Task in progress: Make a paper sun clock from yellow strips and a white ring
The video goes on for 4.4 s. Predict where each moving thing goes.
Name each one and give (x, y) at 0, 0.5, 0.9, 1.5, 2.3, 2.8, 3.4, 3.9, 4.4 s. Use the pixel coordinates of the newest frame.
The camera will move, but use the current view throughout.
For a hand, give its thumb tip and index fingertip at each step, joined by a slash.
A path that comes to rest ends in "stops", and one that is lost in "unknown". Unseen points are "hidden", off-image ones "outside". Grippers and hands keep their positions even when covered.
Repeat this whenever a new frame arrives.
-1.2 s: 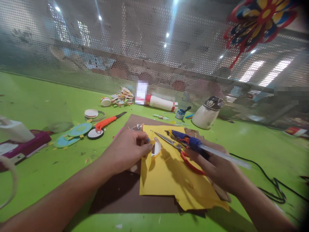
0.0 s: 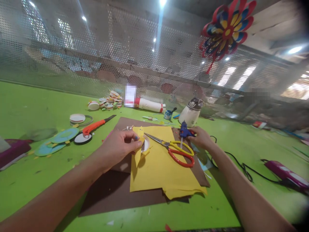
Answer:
white paper ring with yellow strips: (144, 144) (144, 147) (148, 150) (150, 152) stops
left hand: (145, 143)/(140, 147) (148, 145)/(143, 149) (150, 149)/(146, 151) (150, 153)/(146, 154) (152, 151)/(148, 154) (153, 154)/(147, 158) (151, 153)/(145, 155) (152, 155)/(146, 155) (151, 150)/(147, 152)
right hand: (189, 136)/(186, 132) (183, 130)/(181, 129) (156, 146)/(155, 150) (149, 147)/(151, 149) (152, 145)/(154, 148) (151, 147)/(152, 151) (151, 148)/(152, 153) (150, 151)/(151, 155) (156, 145)/(155, 150)

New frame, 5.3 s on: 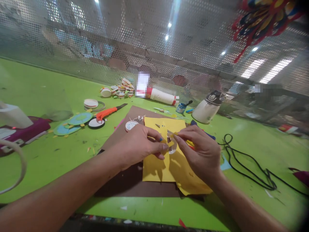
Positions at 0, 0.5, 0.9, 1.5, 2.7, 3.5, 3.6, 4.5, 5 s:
left hand: (170, 147)/(167, 149) (174, 152)/(167, 152) (175, 152)/(169, 153) (176, 154)/(168, 153) (175, 152)/(166, 153) (172, 151)/(167, 156) (171, 150)/(167, 155) (172, 152)/(165, 155) (172, 153)/(164, 156)
right hand: (177, 138)/(174, 138) (177, 139)/(173, 138) (176, 139)/(173, 138) (175, 139)/(173, 140) (176, 140)/(173, 141) stops

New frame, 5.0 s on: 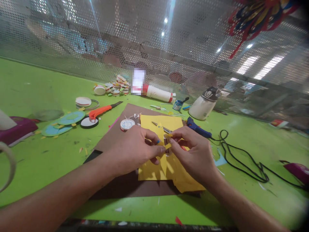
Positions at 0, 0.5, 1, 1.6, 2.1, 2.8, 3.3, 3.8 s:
white paper ring with yellow strips: (168, 146) (167, 147) (167, 147) (166, 148) (166, 148) (164, 144) (161, 151) (162, 139)
left hand: (167, 151)/(159, 155) (167, 151)/(161, 155) (167, 151)/(162, 154) (165, 151)/(160, 156) (164, 152)/(160, 156) (164, 149)/(157, 148) (166, 148)/(158, 152) (163, 135)/(159, 135)
right hand: (171, 139)/(169, 141) (169, 139)/(168, 141) (169, 139)/(168, 142) (168, 140)/(167, 143) (168, 141)/(166, 145) (174, 132)/(169, 137) (165, 149)/(163, 156) (167, 140)/(163, 144)

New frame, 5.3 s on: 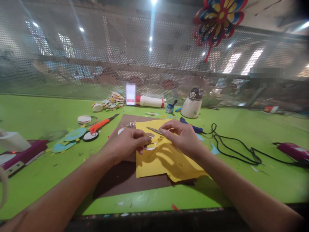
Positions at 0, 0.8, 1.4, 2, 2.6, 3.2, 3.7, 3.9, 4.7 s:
blue hot glue gun: (191, 126) (191, 126) (191, 126) (191, 126) (191, 126) (185, 125) (191, 110) (183, 111) (170, 128)
white paper ring with yellow strips: (151, 142) (150, 142) (151, 142) (150, 140) (142, 133) (143, 130) (144, 131) (144, 132) (145, 137)
left hand: (153, 139)/(150, 146) (151, 142)/(149, 132) (153, 141)/(153, 134) (151, 140)/(151, 137) (143, 135)/(143, 127) (141, 132)/(143, 126) (142, 132)/(145, 126) (143, 133)/(145, 128) (145, 138)/(149, 132)
right hand: (162, 131)/(160, 132) (162, 131)/(161, 134) (159, 133)/(157, 129) (164, 126)/(163, 122) (186, 114)/(186, 112) (185, 128)/(185, 124) (190, 115)/(189, 115) (184, 116)/(179, 118) (174, 135)/(169, 136)

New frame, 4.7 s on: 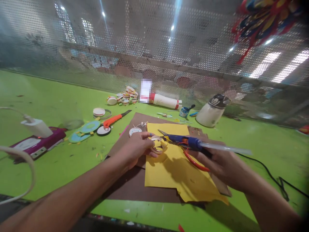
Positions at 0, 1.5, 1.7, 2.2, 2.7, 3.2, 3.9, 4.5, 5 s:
blue hot glue gun: (188, 142) (187, 142) (187, 142) (188, 142) (188, 142) (192, 139) (198, 132) (197, 136) (197, 136)
left hand: (158, 146)/(163, 140) (159, 145)/(163, 141) (159, 145)/(162, 141) (157, 147)/(162, 141) (159, 146)/(163, 141) (159, 146)/(162, 141) (159, 139)/(160, 134) (158, 139)/(160, 134) (165, 147)/(167, 140)
right hand: (193, 151)/(185, 150) (193, 151)/(193, 157) (192, 152)/(196, 160) (192, 152)/(197, 160) (192, 152)/(201, 163) (196, 147)/(194, 151) (196, 136)/(196, 131) (202, 130)/(198, 126) (175, 145)/(172, 145)

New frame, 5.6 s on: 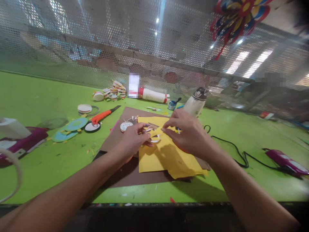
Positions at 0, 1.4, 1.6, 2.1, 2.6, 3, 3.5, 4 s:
left hand: (153, 135)/(157, 127) (153, 138)/(156, 131) (153, 137)/(155, 128) (153, 141)/(156, 136) (154, 133)/(156, 136) (158, 132)/(159, 137) (160, 134)/(163, 137) (152, 140)/(159, 133)
right hand: (164, 128)/(164, 130) (160, 139)/(159, 145) (161, 135)/(159, 140) (161, 129)/(158, 132) (158, 134)/(154, 135) (165, 123)/(162, 119) (158, 131)/(160, 133) (165, 128)/(168, 131)

